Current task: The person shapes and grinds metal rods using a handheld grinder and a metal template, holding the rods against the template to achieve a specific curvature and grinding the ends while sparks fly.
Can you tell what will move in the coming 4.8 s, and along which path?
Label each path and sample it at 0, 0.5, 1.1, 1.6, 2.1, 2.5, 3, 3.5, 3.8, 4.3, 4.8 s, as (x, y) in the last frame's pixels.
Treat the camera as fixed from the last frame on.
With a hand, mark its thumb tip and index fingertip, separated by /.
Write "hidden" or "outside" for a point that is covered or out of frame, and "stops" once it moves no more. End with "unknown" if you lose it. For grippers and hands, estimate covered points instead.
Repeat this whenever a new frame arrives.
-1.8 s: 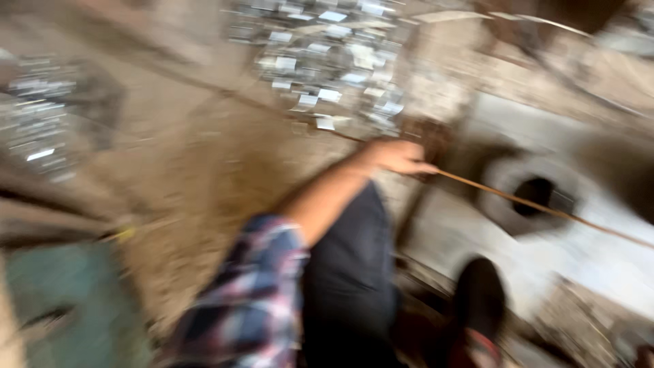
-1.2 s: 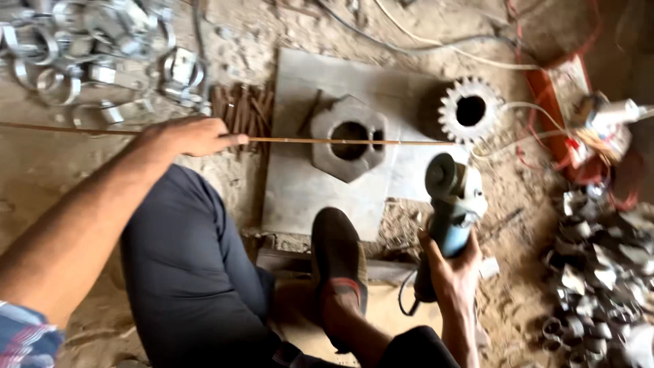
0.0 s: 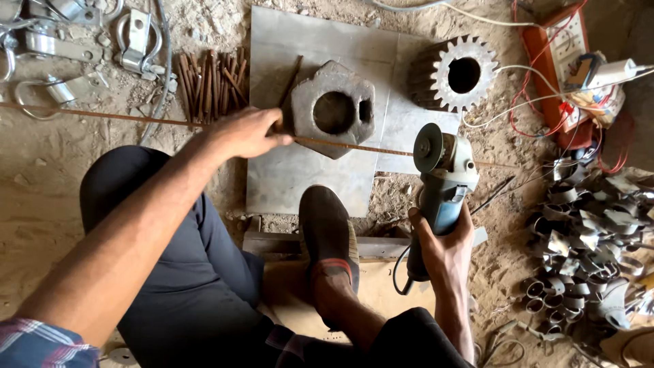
long rusty metal rod: (286, 138) (290, 112) (289, 126) (290, 130) (290, 129) (289, 131) (283, 133) (259, 137) (251, 138) stops
blue handheld angle grinder: (441, 196) (434, 190) (424, 182) (424, 184) (425, 183) (426, 183) (427, 186) stops
left hand: (287, 142)/(271, 127) (308, 120)/(283, 115) (317, 127)/(277, 133) (321, 131)/(277, 140) (320, 129)/(278, 139) (320, 131)/(278, 142) (321, 134)/(279, 145) (323, 140)/(281, 141) stops
right hand: (413, 215)/(433, 204) (407, 209)/(427, 200) (398, 202)/(419, 195) (399, 202)/(420, 196) (400, 202)/(424, 193) (401, 202)/(423, 193) (404, 204)/(423, 197) (402, 206)/(422, 199) (404, 207)/(422, 201) stops

